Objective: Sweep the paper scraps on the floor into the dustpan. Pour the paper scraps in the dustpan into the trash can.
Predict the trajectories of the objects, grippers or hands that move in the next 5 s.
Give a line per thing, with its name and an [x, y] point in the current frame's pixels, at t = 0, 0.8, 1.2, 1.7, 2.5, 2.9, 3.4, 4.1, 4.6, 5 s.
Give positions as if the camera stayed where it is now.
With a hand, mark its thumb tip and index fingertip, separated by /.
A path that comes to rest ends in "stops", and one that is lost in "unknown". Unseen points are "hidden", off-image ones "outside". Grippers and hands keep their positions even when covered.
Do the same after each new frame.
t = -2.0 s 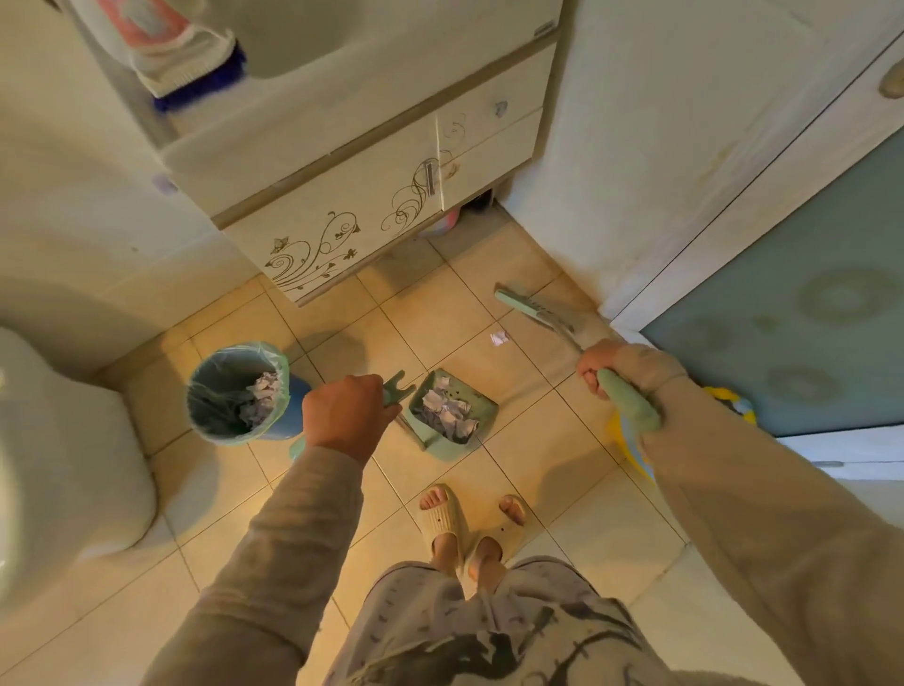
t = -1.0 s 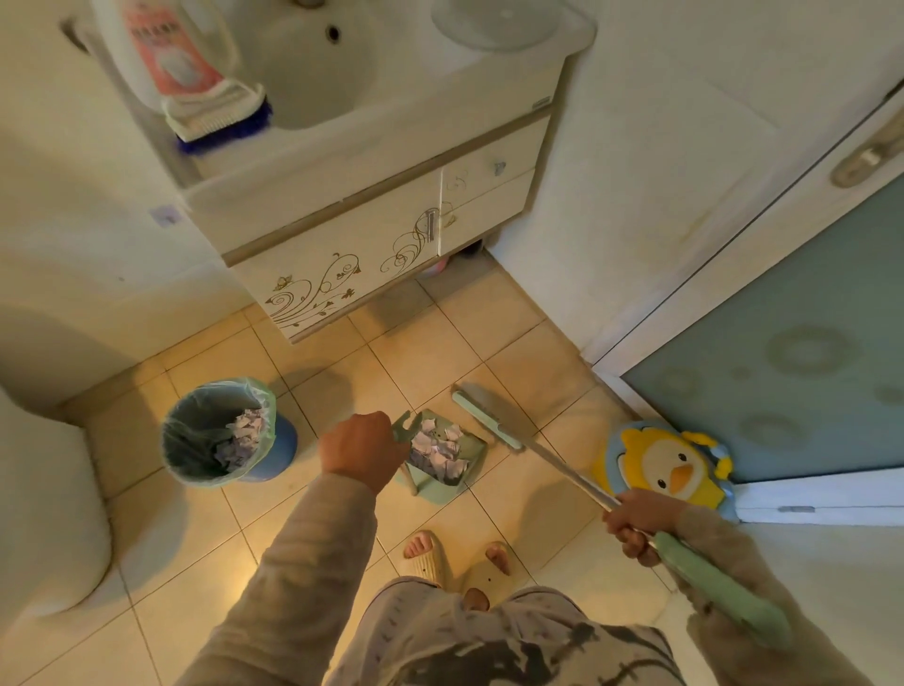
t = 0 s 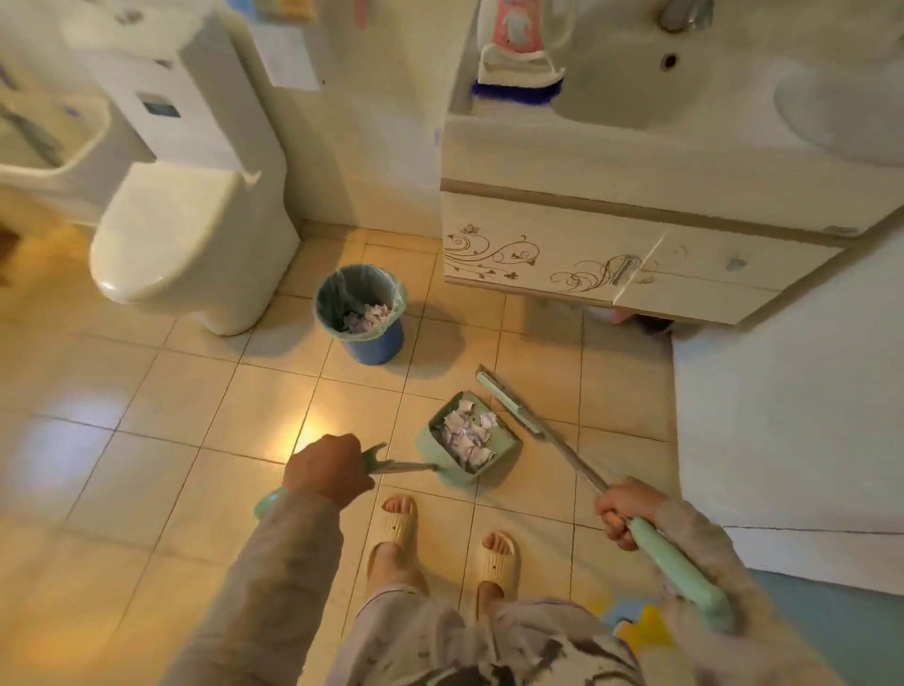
green broom with metal shaft: [572, 458] [506, 468] [456, 482] [455, 476] [457, 478] [456, 479] [454, 484] stops
green long-handled dustpan: [456, 447] [355, 531] [257, 506] [212, 404] [259, 334] [285, 329] [266, 338] [274, 336] [272, 336] [285, 329]
pile of paper scraps: [468, 434] [378, 465] [292, 432] [267, 330] [325, 297] [351, 306] [345, 313] [346, 320] [353, 333] [353, 333]
left hand: [376, 472]/[357, 459] [284, 608]/[275, 614] [194, 609]/[186, 620] [165, 552]/[144, 556] [220, 483]/[218, 447] [250, 506]/[269, 459] [185, 427]/[183, 416] [207, 461]/[230, 423] [156, 419]/[160, 404] [190, 458]/[227, 420]
right hand: [603, 518]/[612, 517] [537, 511]/[535, 514] [481, 516]/[481, 519] [472, 496]/[479, 503] [480, 502]/[487, 507] [478, 501]/[485, 505] [483, 509]/[487, 513] stops

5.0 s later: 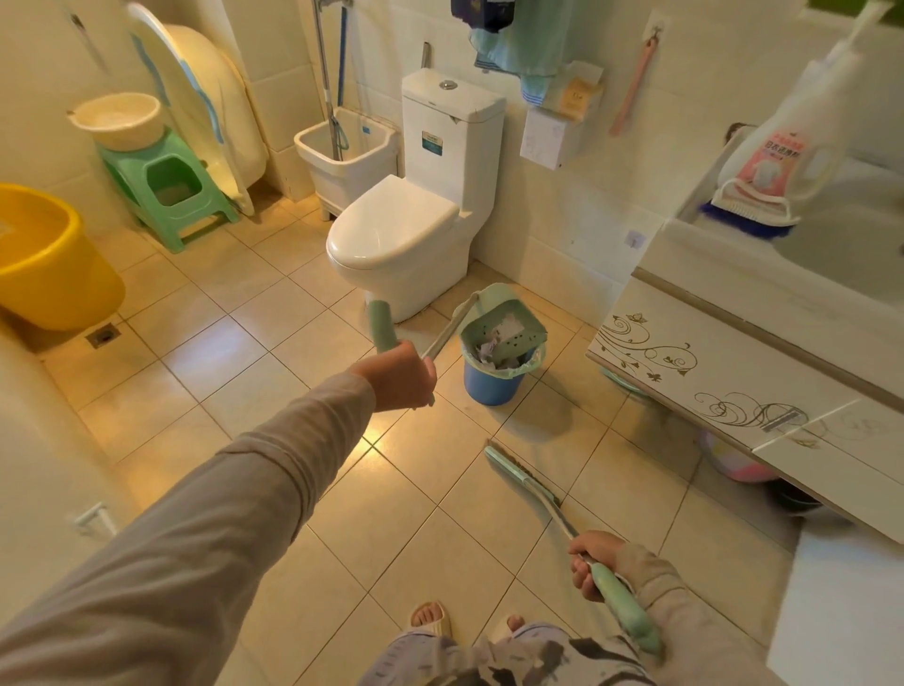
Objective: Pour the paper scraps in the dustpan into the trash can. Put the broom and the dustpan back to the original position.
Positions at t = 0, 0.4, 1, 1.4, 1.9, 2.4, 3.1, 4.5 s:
green broom with metal shaft: [562, 521] [556, 518] [546, 517] [512, 504] [508, 487] [478, 436] [327, 345] [162, 195]
green long-handled dustpan: [499, 318] [486, 314] [403, 338] [323, 486] [318, 520] [329, 485] [210, 417] [48, 218]
left hand: [391, 377]/[425, 363] [382, 360]/[400, 339] [321, 404]/[302, 411] [267, 498]/[260, 506] [256, 533]/[250, 536] [253, 535]/[243, 554] [147, 484]/[140, 509] outside
right hand: [573, 559]/[585, 560] [570, 559]/[580, 558] [558, 560]/[570, 560] [517, 542]/[523, 544] [519, 508]/[524, 518] [495, 433]/[492, 424] [343, 352]/[343, 341] [178, 202]/[171, 191]

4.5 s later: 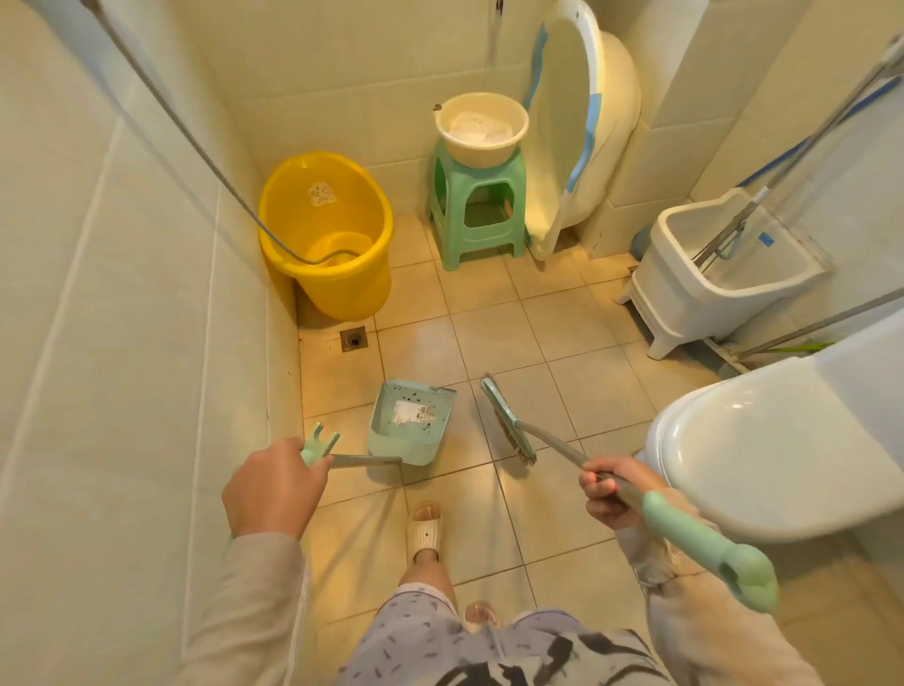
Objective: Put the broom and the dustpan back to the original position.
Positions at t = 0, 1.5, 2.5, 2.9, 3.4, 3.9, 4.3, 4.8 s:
green broom with metal shaft: [568, 451] [684, 250] [800, 175] [869, 197] outside outside outside outside
green long-handled dustpan: [410, 427] [615, 229] [737, 202] [798, 208] [854, 193] [875, 204] [881, 217] [884, 220]
left hand: [325, 450]/[307, 456] [607, 179]/[599, 180] [820, 172]/[816, 183] [893, 173]/[890, 191] outside outside outside outside
right hand: [583, 469]/[592, 472] [684, 266]/[692, 254] [869, 155]/[851, 168] outside outside outside outside outside

